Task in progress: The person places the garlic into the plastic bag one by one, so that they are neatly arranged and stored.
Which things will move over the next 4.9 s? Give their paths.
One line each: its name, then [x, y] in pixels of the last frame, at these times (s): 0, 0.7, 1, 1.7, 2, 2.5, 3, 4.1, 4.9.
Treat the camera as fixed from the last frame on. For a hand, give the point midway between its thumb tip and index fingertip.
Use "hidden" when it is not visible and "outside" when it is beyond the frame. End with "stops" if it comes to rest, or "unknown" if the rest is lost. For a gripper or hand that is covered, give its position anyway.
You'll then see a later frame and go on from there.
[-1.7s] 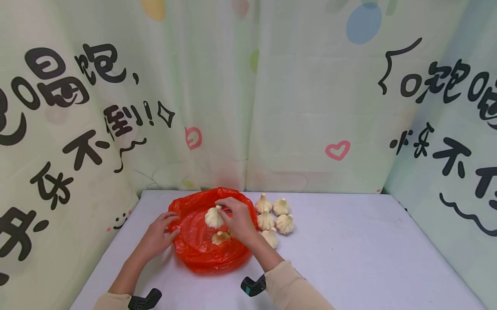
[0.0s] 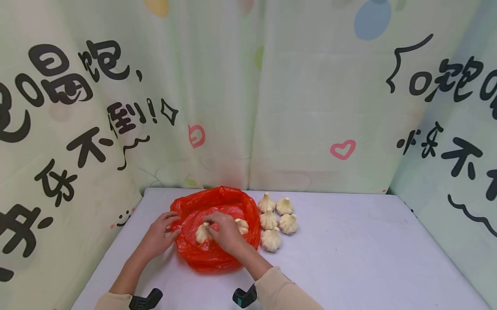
right hand: [211, 222] [207, 230] [208, 227] [220, 220] [230, 217] [249, 209] [263, 208] [278, 224] [280, 229]

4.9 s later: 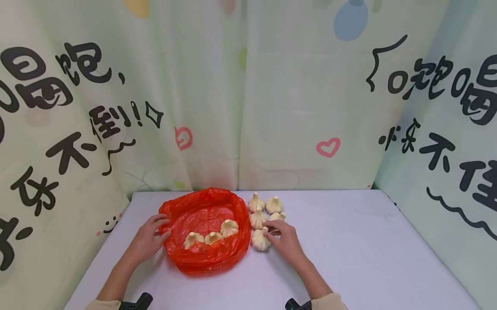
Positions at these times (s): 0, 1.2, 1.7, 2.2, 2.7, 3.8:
white garlic bulb: [261, 239] [251, 216] [243, 210] [236, 208] [230, 209] [224, 213]
right hand: [270, 227] [259, 205] [251, 200] [243, 197] [237, 199] [232, 202]

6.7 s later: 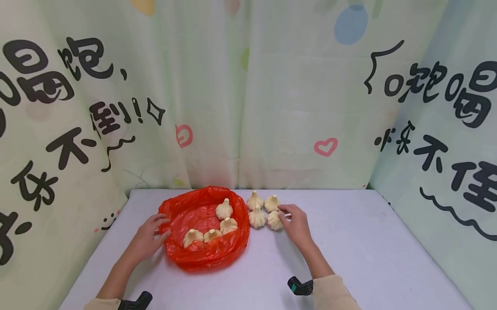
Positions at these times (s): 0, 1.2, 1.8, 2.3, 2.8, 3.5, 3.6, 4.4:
white garlic bulb: [275, 220] [271, 211] [246, 205] [227, 205] [218, 207] [213, 214] [213, 215] [210, 221]
right hand: [284, 210] [281, 202] [256, 194] [237, 194] [227, 196] [220, 203] [220, 204] [216, 210]

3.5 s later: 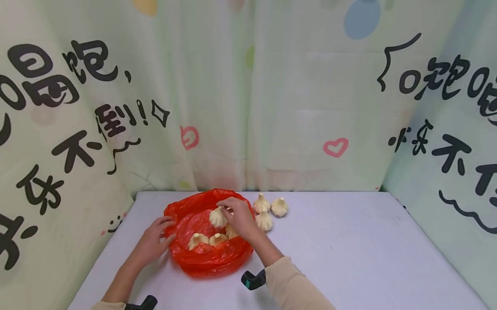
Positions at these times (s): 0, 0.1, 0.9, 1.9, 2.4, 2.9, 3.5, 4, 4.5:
right hand: [226, 206] [225, 207] [222, 213] [232, 210] [245, 204] [255, 204] [264, 204] [268, 207] [268, 209]

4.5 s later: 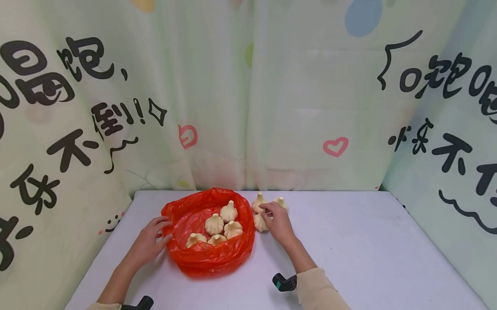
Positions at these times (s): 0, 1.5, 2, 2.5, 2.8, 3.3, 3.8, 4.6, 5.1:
white garlic bulb: [261, 222] [245, 209] [230, 204] [221, 202] [216, 200] [210, 203] [210, 208] stops
right hand: [266, 209] [251, 197] [238, 194] [228, 192] [223, 190] [216, 193] [217, 197] [224, 197] [237, 194]

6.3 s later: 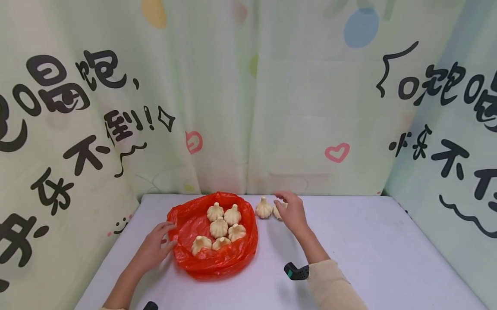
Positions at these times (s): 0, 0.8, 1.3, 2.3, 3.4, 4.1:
white garlic bulb: [278, 211] [278, 211] [280, 211] [280, 208] [262, 205] [239, 206]
right hand: [280, 197] [291, 202] [288, 201] [287, 198] [268, 193] [247, 195]

